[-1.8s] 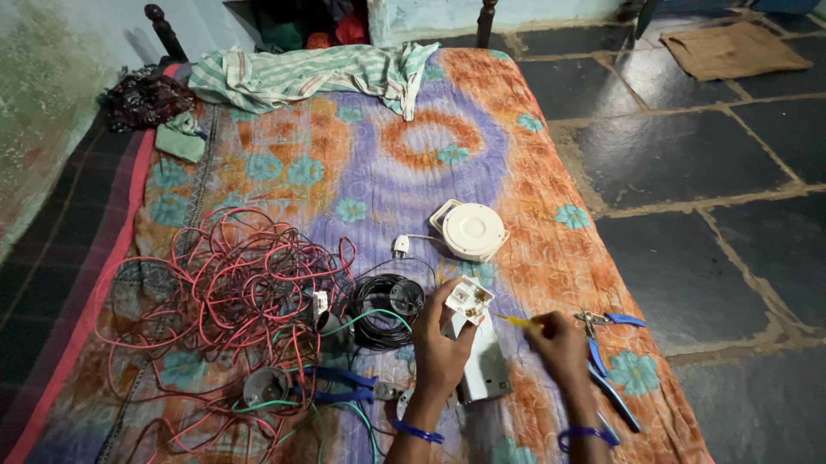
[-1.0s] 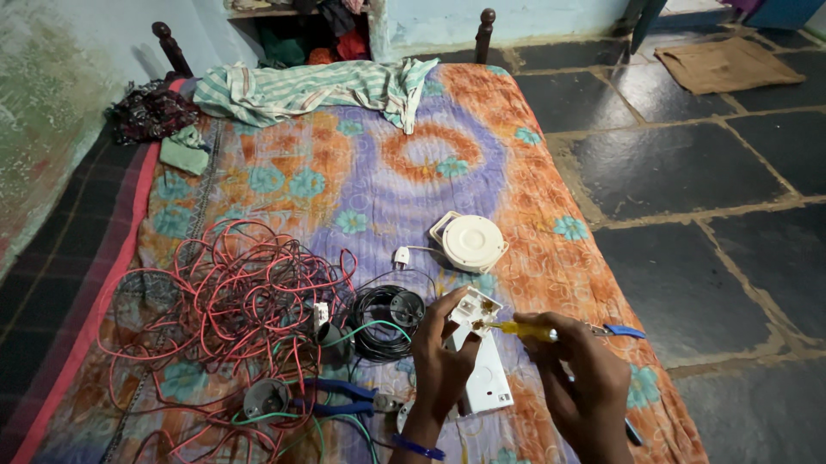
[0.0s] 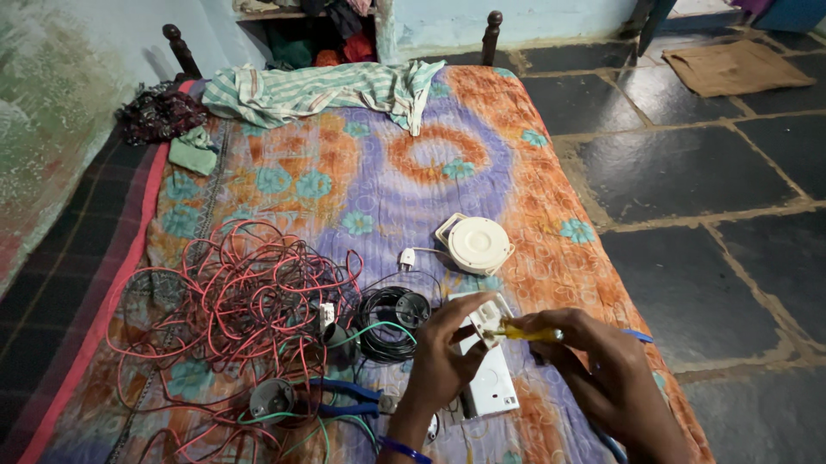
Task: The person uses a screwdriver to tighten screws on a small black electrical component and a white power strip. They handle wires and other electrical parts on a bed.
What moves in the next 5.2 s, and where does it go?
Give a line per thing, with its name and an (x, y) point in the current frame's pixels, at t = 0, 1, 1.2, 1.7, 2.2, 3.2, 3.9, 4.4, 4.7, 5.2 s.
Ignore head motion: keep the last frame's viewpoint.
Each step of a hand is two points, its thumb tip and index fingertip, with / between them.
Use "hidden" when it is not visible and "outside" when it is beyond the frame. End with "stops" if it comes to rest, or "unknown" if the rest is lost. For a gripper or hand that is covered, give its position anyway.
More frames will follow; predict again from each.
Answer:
yellow screwdriver: (529, 334) (623, 313) (603, 321) (567, 319) (560, 318) (533, 296) (519, 296) (519, 297) (555, 294) (537, 310)
small white electrical socket: (488, 322) (486, 308) (494, 310) (495, 311) (496, 309) (479, 305) (472, 305) (477, 307) stops
left hand: (489, 341)/(491, 293) (495, 330)/(481, 284) (501, 330)/(489, 286) (485, 338)/(488, 287) (497, 337)/(489, 287) (480, 328)/(475, 285) (477, 327)/(468, 282) (479, 331)/(473, 285) (473, 324)/(465, 282) (476, 327)/(469, 277)
right hand: (539, 351)/(527, 325) (646, 320)/(660, 310) (611, 328)/(619, 312) (567, 329)/(584, 309) (556, 326)/(568, 308) (535, 289)/(538, 277) (517, 299)/(534, 286) (507, 292)/(541, 294) (556, 270)/(582, 284) (503, 310)/(506, 290)

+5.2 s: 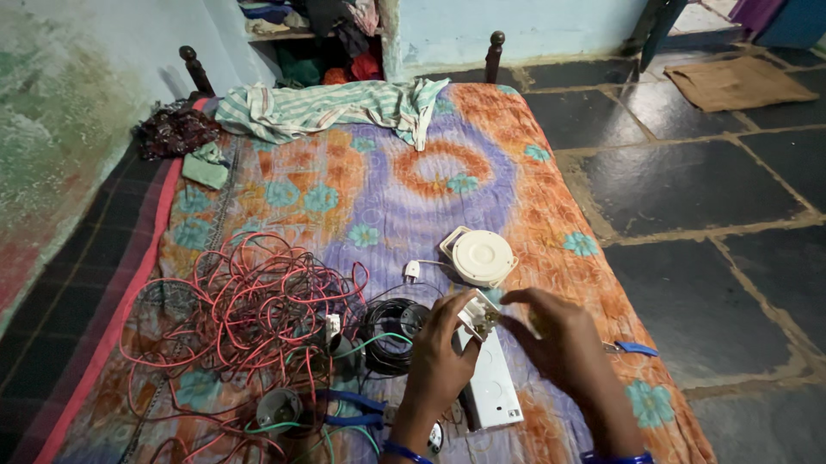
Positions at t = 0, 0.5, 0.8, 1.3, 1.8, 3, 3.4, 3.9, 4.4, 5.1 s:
yellow screwdriver: (538, 322) (521, 336) (542, 347) (566, 369) (574, 364) (615, 381) (614, 371) (591, 359) (584, 385) (549, 397)
small white electrical socket: (479, 314) (473, 314) (469, 315) (477, 313) (485, 315) (488, 312) (498, 320) (499, 318) (483, 309) (457, 311)
small brass terminal piece: hidden hidden (504, 323) (515, 312) (528, 307) (565, 315) (554, 321) (538, 327) (542, 328) (511, 330)
left hand: (478, 339)/(471, 289) (479, 337)/(464, 298) (474, 331)/(454, 300) (484, 340)/(463, 296) (479, 339)/(475, 297) (497, 337)/(475, 295) (498, 341)/(490, 302) (496, 340)/(489, 299) (494, 333)/(481, 289) (497, 323)/(498, 322)
right hand: (505, 323)/(508, 303) (494, 334)/(499, 315) (508, 340)/(520, 322) (538, 310)/(526, 306) (541, 321)/(542, 294) (583, 328)/(582, 309) (572, 336)/(573, 319) (553, 340)/(555, 320) (559, 334)/(549, 322) (529, 339)/(519, 337)

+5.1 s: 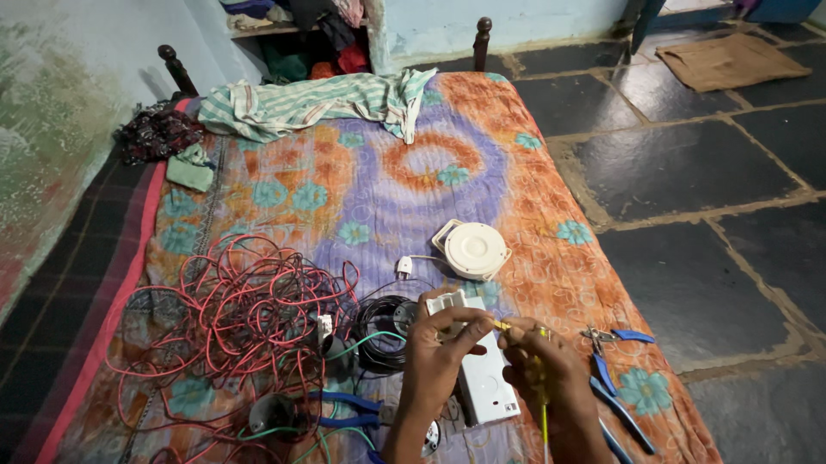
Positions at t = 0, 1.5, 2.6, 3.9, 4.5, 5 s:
yellow screwdriver: (542, 393) (529, 356) (513, 364) (543, 361) (561, 369) (535, 381)
small white electrical socket: (447, 309) (465, 328) (469, 333) (455, 329) (456, 308) (447, 313)
small brass terminal piece: (502, 326) (483, 327) hidden hidden hidden hidden
left hand: (487, 320)/(488, 319) (452, 303)/(458, 309) (458, 307)/(463, 314) (485, 316)/(482, 313) (442, 302)/(454, 294) (426, 300)/(447, 299)
right hand: (521, 335)/(511, 333) (498, 340)/(504, 322) (489, 356)/(481, 328) (520, 308)/(522, 306) (546, 320)/(557, 317) (509, 326)/(512, 316)

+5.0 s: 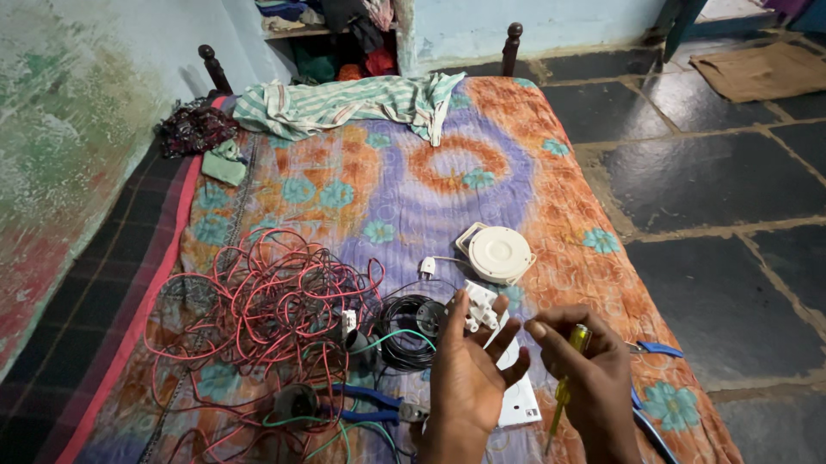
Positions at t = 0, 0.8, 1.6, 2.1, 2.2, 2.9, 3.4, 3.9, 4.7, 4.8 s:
yellow screwdriver: (564, 385) (544, 379) (552, 353) (545, 356) (544, 356) (545, 369) (625, 340) (586, 338) (577, 340) (583, 338)
small white electrical socket: (476, 313) (496, 324) (490, 325) (490, 330) (489, 329) (490, 335) stops
left hand: (457, 299)/(476, 299) (470, 308)/(491, 308) (467, 306)/(480, 310) (469, 307)/(480, 313) (469, 305)/(480, 313) (468, 308)/(480, 316) (461, 310)/(471, 312) (465, 308)/(477, 314) stops
right hand: (539, 330)/(542, 319) (515, 327)/(516, 315) (513, 336)/(517, 323) (509, 334)/(511, 316) (510, 343)/(511, 320) (520, 352)/(513, 328) (701, 315)/(657, 333) (648, 329)/(622, 328) (633, 330)/(611, 331) (649, 330)/(622, 333)

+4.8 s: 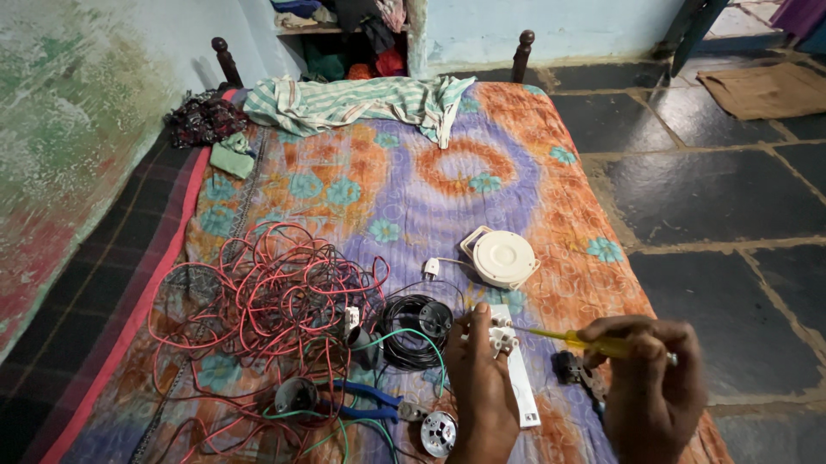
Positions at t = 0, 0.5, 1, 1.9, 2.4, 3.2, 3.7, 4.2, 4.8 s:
yellow screwdriver: (591, 342) (589, 340) (566, 334) (546, 344) (546, 347) (531, 348) (528, 348) stops
small white electrical socket: (499, 338) (500, 338) (481, 323) (468, 311) (467, 310) (463, 310) stops
left hand: (477, 308)/(487, 315) (478, 307)/(486, 315) (462, 299)/(470, 310) (466, 287)/(464, 299) (467, 288)/(464, 299) (465, 286)/(463, 298) (462, 285)/(459, 295) stops
right hand: (657, 336)/(630, 338) (651, 332)/(628, 333) (576, 341)/(577, 328) (536, 352)/(555, 342) (541, 349)/(544, 340) (519, 354)/(533, 334) (519, 356)/(532, 342) (510, 352)/(528, 334) (512, 356)/(525, 334)

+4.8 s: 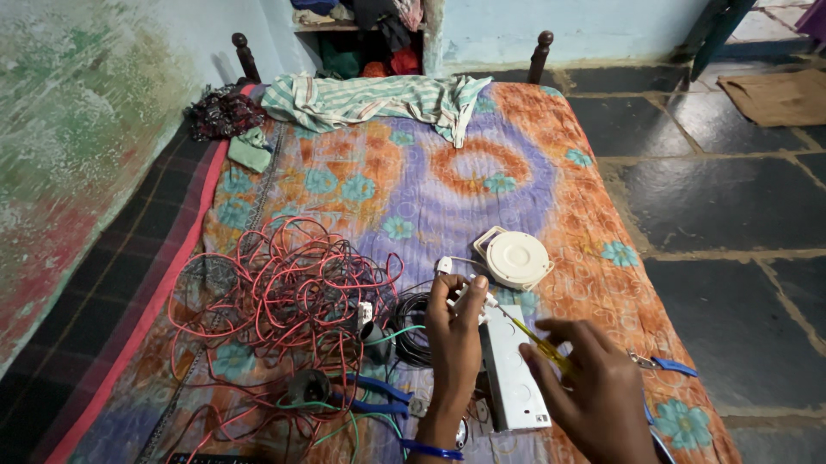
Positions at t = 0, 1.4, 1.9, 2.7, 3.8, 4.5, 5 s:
yellow screwdriver: (542, 344) (567, 342) (564, 347) (596, 354) (581, 360) (602, 349) hidden
small white electrical socket: (478, 303) (500, 313) (502, 315) (506, 320) (512, 323) (515, 321) (514, 316)
left hand: (478, 282)/(475, 290) (488, 288)/(493, 293) (495, 291)/(497, 297) (494, 291)/(502, 294) (496, 293)/(505, 300) (487, 295)/(504, 296) (487, 312)/(499, 313)
right hand: (530, 356)/(543, 334) (520, 326)/(525, 311) (520, 324)/(530, 318) (545, 331)/(553, 324) (532, 339)/(545, 331) (550, 335)/(553, 321) (521, 336)/(527, 328)

